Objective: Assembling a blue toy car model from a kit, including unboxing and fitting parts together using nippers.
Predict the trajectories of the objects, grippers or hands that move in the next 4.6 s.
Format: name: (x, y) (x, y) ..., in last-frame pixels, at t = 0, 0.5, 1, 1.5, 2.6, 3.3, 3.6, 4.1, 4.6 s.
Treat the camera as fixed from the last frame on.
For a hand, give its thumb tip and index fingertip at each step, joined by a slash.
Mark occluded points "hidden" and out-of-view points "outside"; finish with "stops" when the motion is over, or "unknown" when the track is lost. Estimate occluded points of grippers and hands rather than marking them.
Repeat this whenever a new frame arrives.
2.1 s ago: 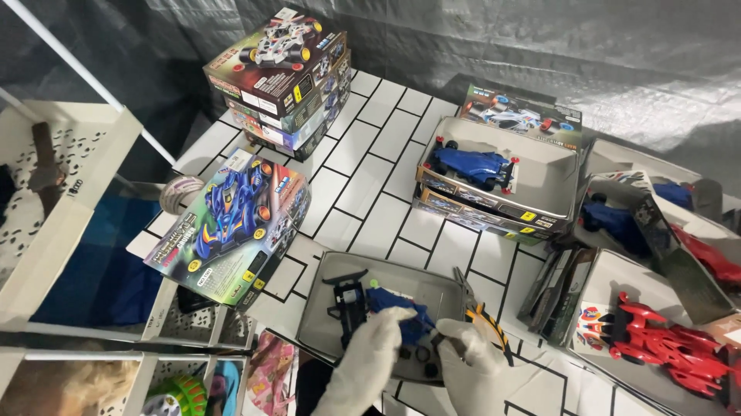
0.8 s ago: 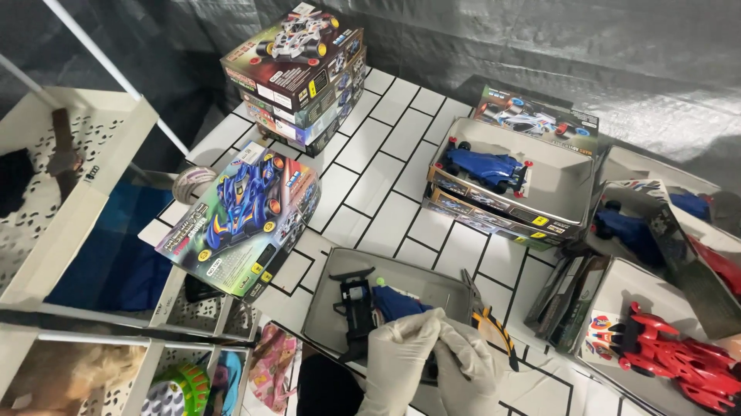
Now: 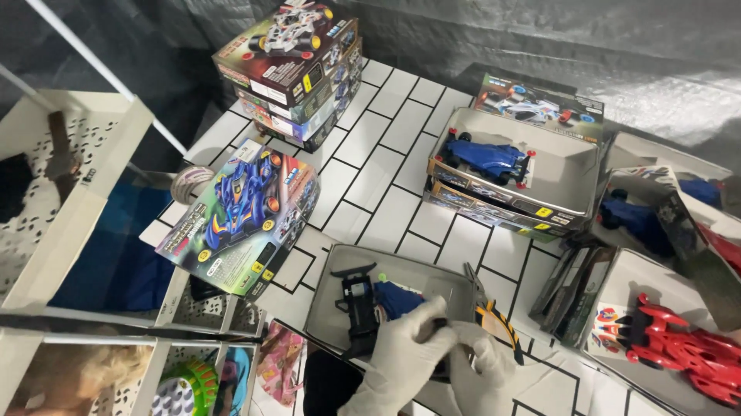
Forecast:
black toy car chassis: (360, 305) (362, 308) (375, 311) (385, 325) (361, 327) (361, 328) (367, 326) (370, 328) (363, 322)
small blue-handled screwdriver: hidden hidden (416, 330) hidden (412, 321) (421, 320) (401, 335) (398, 336) hidden
left hand: (453, 332)/(441, 302) (362, 314)/(341, 324) (379, 313)/(380, 308) (386, 329)/(386, 327) (364, 311)/(365, 326) (361, 314)/(355, 318) (364, 315)/(363, 314) (370, 323)/(365, 325) (366, 315)/(362, 317)
right hand: (457, 344)/(449, 335) (380, 341)/(395, 310) (402, 321)/(398, 296) (390, 328)/(388, 301) (387, 311)/(383, 294) (409, 301)/(410, 294) (380, 323)/(379, 311) (383, 322)/(382, 323) (384, 340)/(380, 315)

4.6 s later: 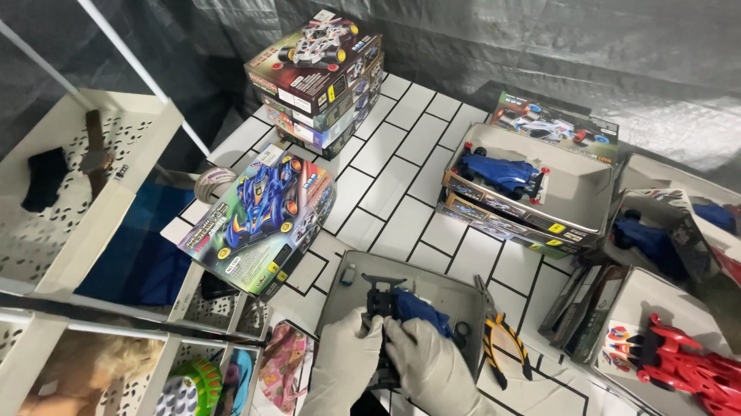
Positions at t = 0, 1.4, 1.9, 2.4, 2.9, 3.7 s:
black toy car chassis: (381, 322) hidden (416, 322) (401, 302) stops
orange and black pliers: (496, 324) (496, 324) (496, 324) (497, 322) (503, 328) (457, 354)
small silver motor: (348, 276) hidden hidden hidden (375, 289) (424, 304)
left hand: (379, 319)/(375, 321) (409, 289)/(397, 290) (362, 281)/(354, 293) (363, 267)/(354, 276) (390, 293)/(389, 286) (425, 305)/(429, 305)
right hand: (396, 345)/(392, 320) (434, 319)/(427, 305) (429, 314)/(432, 303) (498, 347)/(506, 341) (501, 350)/(502, 348) (465, 367)/(454, 352)

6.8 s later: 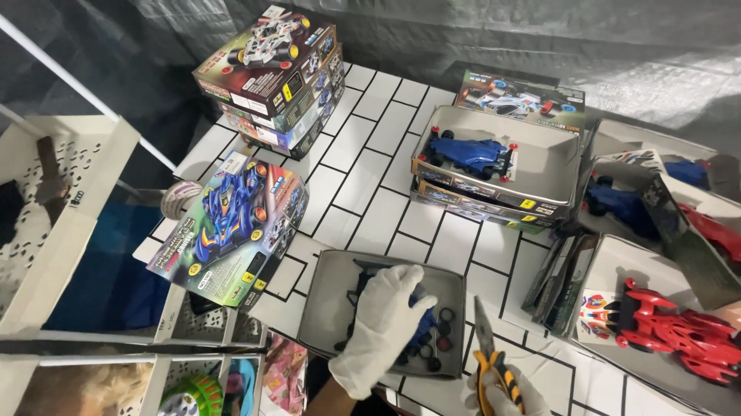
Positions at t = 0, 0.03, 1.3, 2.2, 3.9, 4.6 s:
orange and black pliers: (489, 358) (492, 353) (513, 319) stops
grey cardboard box tray with kit parts: (384, 312) (384, 312) (384, 312) (383, 309) (392, 330) hidden
dark box lid with blue race car picture: hidden hidden hidden hidden (411, 245) (421, 289)
left hand: (436, 302)/(423, 286) (441, 302)/(426, 285) (331, 280)/(320, 268) (309, 296)/(314, 263) (305, 329)/(314, 319) (336, 305)/(320, 292)
right hand: (502, 373)/(484, 377) (499, 376)/(485, 374) (461, 326)/(469, 295) (457, 317)/(457, 316) (497, 302)/(497, 238) (490, 358)/(485, 349)

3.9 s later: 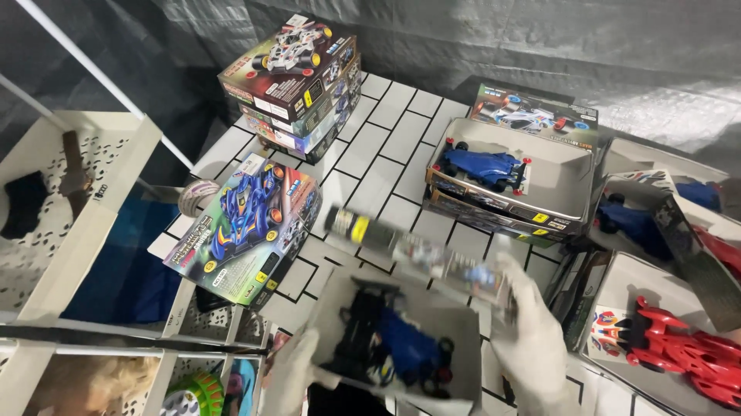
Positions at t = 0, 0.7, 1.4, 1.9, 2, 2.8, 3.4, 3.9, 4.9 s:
dark box lid with blue race car picture: (419, 254) (426, 298) (427, 302) (429, 301) (428, 302) (428, 302) (431, 301) (433, 295) (438, 293)
left hand: (310, 332)/(318, 323) (343, 309)/(326, 297) (358, 332)/(336, 288) (344, 323)/(340, 307) (346, 322)/(346, 315) (335, 317)/(341, 315) (342, 310)/(341, 274) (343, 306)/(345, 289) (351, 298)/(349, 295)
right hand: (501, 315)/(504, 251) (493, 370)/(487, 361) (491, 352)/(485, 332) (485, 358)/(491, 332) (484, 360)/(480, 330) (483, 358)/(475, 337) (481, 358)/(479, 343) (405, 329)/(419, 313) (341, 285)/(351, 283)

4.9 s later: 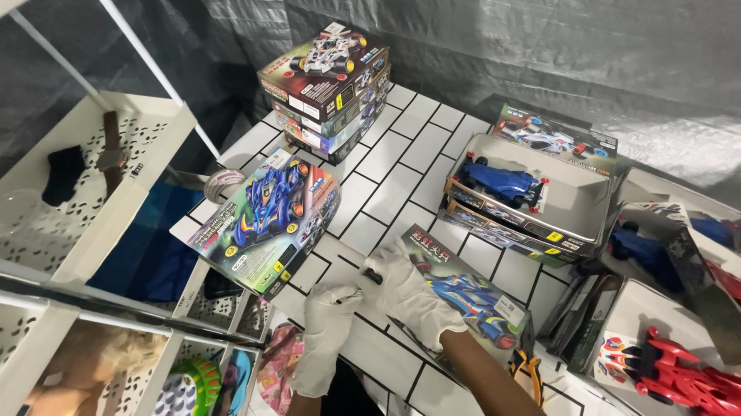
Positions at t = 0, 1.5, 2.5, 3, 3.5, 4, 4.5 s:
left hand: (363, 297)/(361, 293) (342, 300)/(341, 304) (384, 290)/(377, 281) (388, 302)/(385, 298) (385, 309)/(378, 282) (365, 310)/(375, 292) (365, 318)/(369, 301)
right hand: (357, 281)/(366, 281) (356, 290)/(361, 290) (488, 357)/(515, 337) (491, 354)/(519, 337) (506, 351)/(525, 333) (507, 345)/(512, 340) (499, 343)/(509, 338)

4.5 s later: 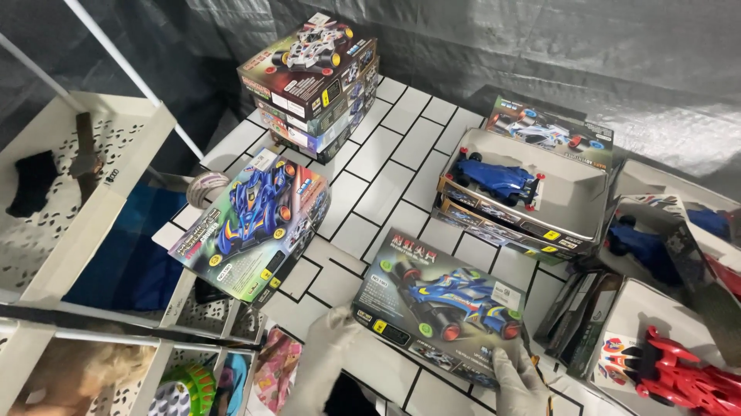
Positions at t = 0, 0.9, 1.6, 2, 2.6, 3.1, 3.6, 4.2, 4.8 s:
dark box lid with blue race car picture: (443, 299) (421, 316) (422, 287) (419, 292) (417, 290) (416, 289) (417, 293) (420, 293) (424, 297)
left hand: (357, 325)/(361, 306) (372, 263)/(373, 277) (367, 292)/(363, 283) (432, 326)/(427, 289) (501, 342)/(503, 342) (505, 335)/(499, 343) (503, 355)/(517, 336) (357, 273)/(342, 252) (364, 293)/(361, 260)
right hand: (496, 347)/(506, 340) (489, 345)/(501, 324) (491, 340)/(491, 325) (486, 355)/(494, 322) (483, 355)/(491, 343) (484, 349)/(485, 333) (496, 373)/(492, 342) (485, 335)/(494, 328) (502, 332)/(506, 318)

